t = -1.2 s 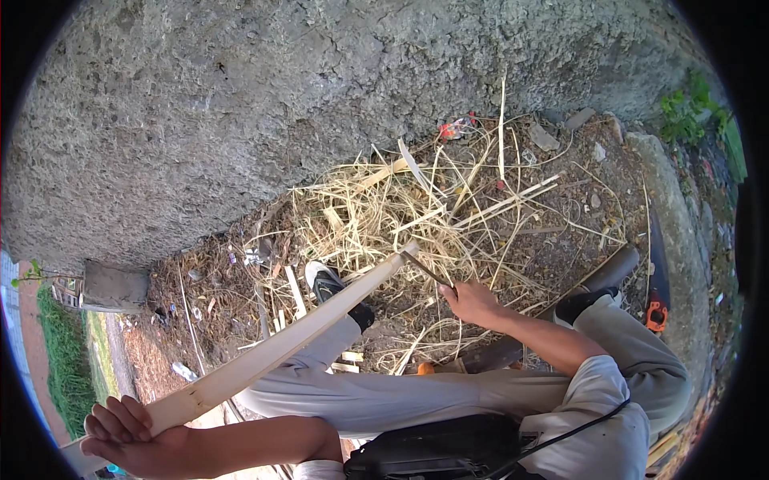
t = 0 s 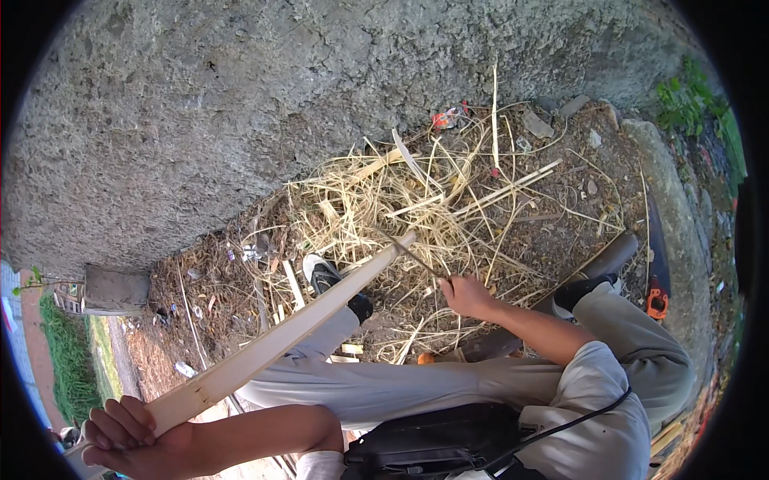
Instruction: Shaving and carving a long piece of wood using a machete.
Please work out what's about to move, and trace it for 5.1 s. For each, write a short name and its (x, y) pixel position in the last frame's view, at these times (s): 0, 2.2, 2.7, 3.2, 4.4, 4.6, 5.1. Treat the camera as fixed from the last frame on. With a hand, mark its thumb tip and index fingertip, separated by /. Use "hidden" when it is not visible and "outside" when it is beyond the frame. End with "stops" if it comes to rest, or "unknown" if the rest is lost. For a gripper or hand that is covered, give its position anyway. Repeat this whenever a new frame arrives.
long bamboo strip: (258, 355) (181, 343) (186, 426) (187, 336) (189, 316) (190, 345) (206, 356)
machete with wooden handle: (418, 260) hidden (690, 201) (688, 216) (690, 169) (456, 69) (265, 231)
left hand: (85, 452)/(113, 442) (110, 352)/(133, 353) outside outside outside outside outside

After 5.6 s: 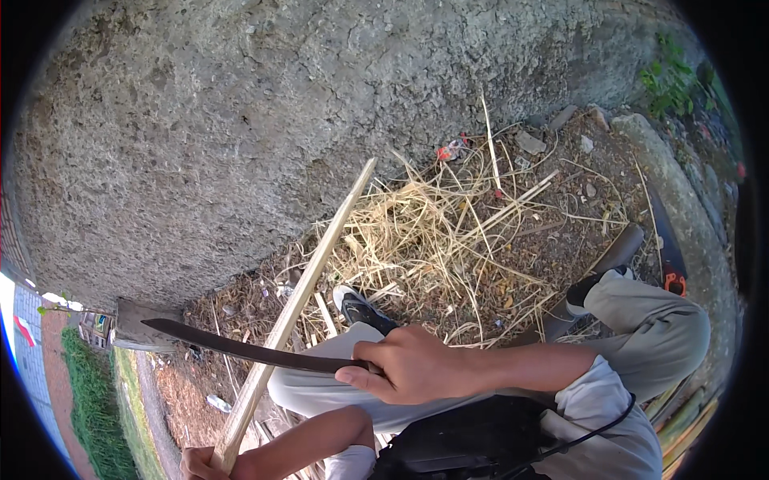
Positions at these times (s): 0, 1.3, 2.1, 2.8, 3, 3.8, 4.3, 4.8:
long bamboo strip: (292, 312) (327, 332) (331, 323) (307, 304) (297, 307) (300, 310) (302, 302) (317, 326)
machete with wooden handle: (274, 358) (302, 316) (442, 284) (372, 299) (377, 291) (399, 264) (422, 272) (391, 289)
left hand: outside (179, 393)/(210, 407) (159, 355)/(199, 387) (144, 315)/(168, 338) (144, 318)/(161, 330) (143, 319)/(170, 345) (138, 323)/(159, 338) (175, 379)/(176, 368)
right hand: (340, 375)/(368, 367) (360, 342)/(383, 362) (436, 284)/(442, 318) (390, 308)/(399, 335) (406, 305)/(414, 324) (421, 285)/(428, 312) (431, 282)/(437, 310) (407, 304)/(414, 321)

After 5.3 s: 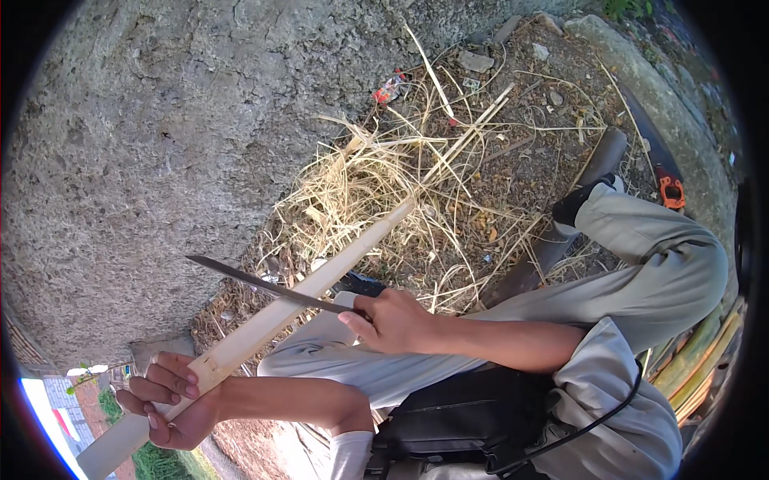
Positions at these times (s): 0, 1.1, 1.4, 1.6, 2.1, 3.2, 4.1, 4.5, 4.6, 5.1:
long bamboo strip: (255, 334) (256, 322) (252, 319) (260, 319) (257, 318) (247, 329) (261, 322) (255, 315) (254, 312) (257, 308)
machete with wooden handle: (288, 294) (298, 288) (362, 241) (284, 297) (285, 293) (299, 271) (268, 292) (357, 248) (297, 267) (385, 232)
left hand: (147, 409)/(155, 403) (142, 397)/(146, 390) (143, 383)/(146, 375) (142, 395)/(144, 385) (140, 393)/(140, 380) (141, 392)/(151, 388) (150, 402)/(156, 394) (138, 386)/(144, 377) (133, 378)/(139, 370) (138, 369)/(149, 370)
right hand: (352, 302)/(373, 312) (364, 289)/(380, 298) (383, 258)/(399, 284) (354, 290)/(373, 299) (354, 288)/(371, 291) (355, 286)/(376, 304) (328, 296)/(358, 320) (372, 254)/(389, 289) (341, 279)/(363, 316) (396, 239)/(390, 258)

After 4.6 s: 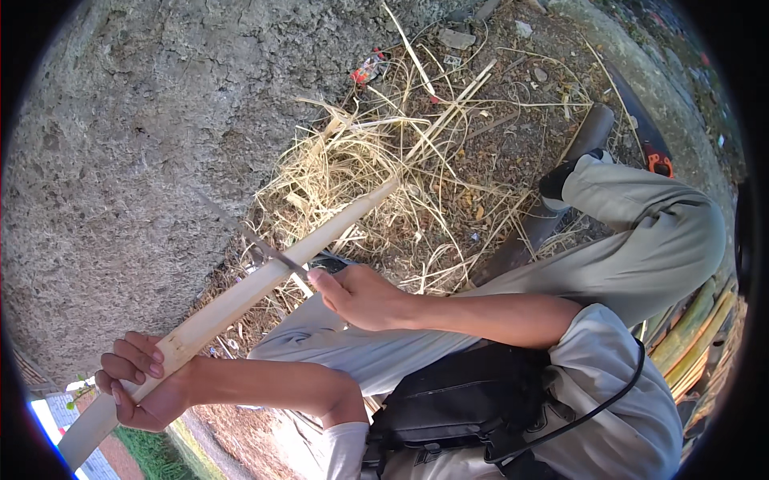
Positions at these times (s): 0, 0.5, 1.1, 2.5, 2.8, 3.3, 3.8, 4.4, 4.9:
long bamboo strip: (231, 306) (236, 301) (229, 305) (225, 302) (227, 298) (227, 295) (225, 299) (222, 305) (215, 324)
machete with wooden handle: (274, 254) (365, 213) (285, 244) (389, 213) (381, 216) (377, 217) (360, 228) (346, 232) (321, 235)
left hand: (115, 390)/(120, 381) (122, 379)/(132, 379) (116, 376)/(133, 379) (122, 362)/(137, 369) (121, 360)/(136, 367) (120, 355)/(136, 361) (118, 359)/(137, 366) (120, 364)/(140, 370) (121, 382)/(138, 382)
right hand: (321, 264)/(347, 301) (377, 219)/(372, 239) (331, 269)/(346, 272) (436, 208)/(461, 195) (433, 211)/(456, 196) (427, 211)/(451, 202) (399, 232)/(425, 220) (373, 225)/(394, 260) (346, 239)/(348, 272)

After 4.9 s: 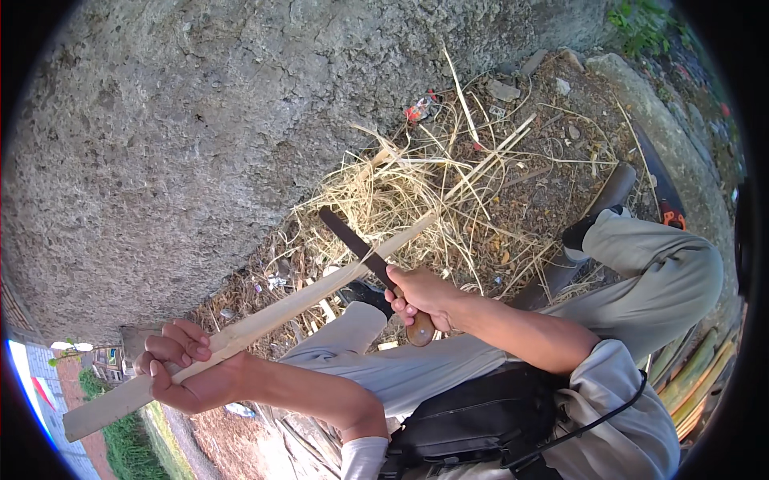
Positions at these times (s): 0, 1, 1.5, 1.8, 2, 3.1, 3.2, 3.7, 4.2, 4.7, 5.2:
long bamboo strip: (264, 320) (242, 348) (236, 351) (235, 343) (236, 343) (233, 358) (234, 355) (237, 365) (219, 356) (216, 359) (212, 360)
machete with wooden handle: (369, 257) (312, 269) (280, 213) (261, 241) (270, 237) (316, 213) (302, 211) (318, 212) (269, 184) (247, 190) (247, 193)
left hand: (148, 359)/(166, 362) (152, 368)/(160, 368) (155, 371)/(168, 375) (152, 365)/(164, 371) (153, 364)/(164, 370) (162, 372)/(180, 379) (163, 368)/(180, 376) (171, 384)/(182, 382) (159, 360)/(172, 367) stops
right hand: (391, 264)/(389, 294) (335, 275)/(332, 319) (291, 286)/(324, 260) (299, 308)/(325, 289) (301, 306)/(326, 290) (318, 287)/(337, 272) (312, 286)/(328, 270) (325, 292)/(347, 270) (296, 289)/(317, 261) (293, 272)/(316, 254) (265, 272)/(287, 256)

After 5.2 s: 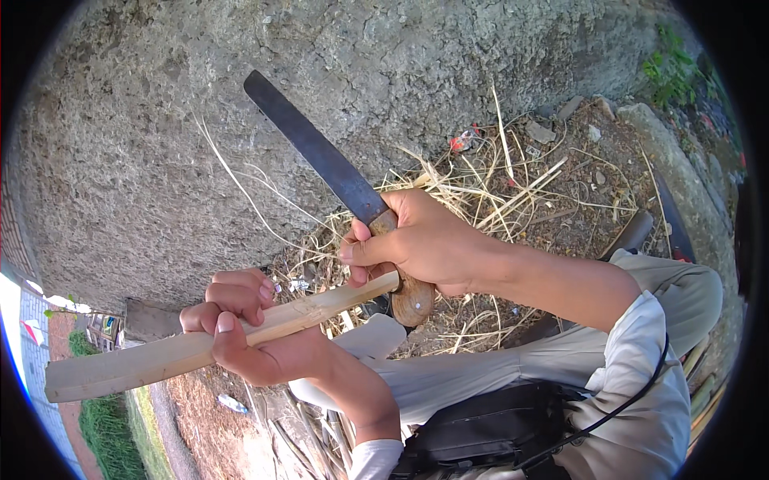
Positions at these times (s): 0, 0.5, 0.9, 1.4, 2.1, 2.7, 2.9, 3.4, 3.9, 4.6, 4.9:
long bamboo strip: (276, 322) (284, 320) (292, 322) (267, 336) (287, 299) (296, 302) (299, 301) (302, 283) (323, 304) (324, 296) (325, 298)
machete with wooden handle: (340, 176) (343, 212) (334, 250) (310, 124) (476, 193) (429, 219) (445, 202) (420, 233) (353, 260) (350, 255) (336, 266)
left hand: (218, 313)/(227, 323) (216, 314)/(224, 325) (222, 319)/(234, 330) (209, 330)/(227, 337) (191, 306)/(191, 303) (180, 321)/(184, 307) (179, 339)/(196, 318) (160, 318)/(194, 288) (174, 363)/(222, 310) (190, 370)/(220, 298) (190, 375)/(224, 303)
right hand: (341, 250)/(365, 239) (349, 271)/(365, 264) (382, 302)/(393, 284) (324, 208)/(340, 199) (479, 223)/(495, 219) (451, 237)/(467, 234) (457, 220)/(464, 208) (456, 260)/(454, 275) (411, 297)/(422, 308) (413, 294)/(422, 304) (400, 311)/(415, 309)

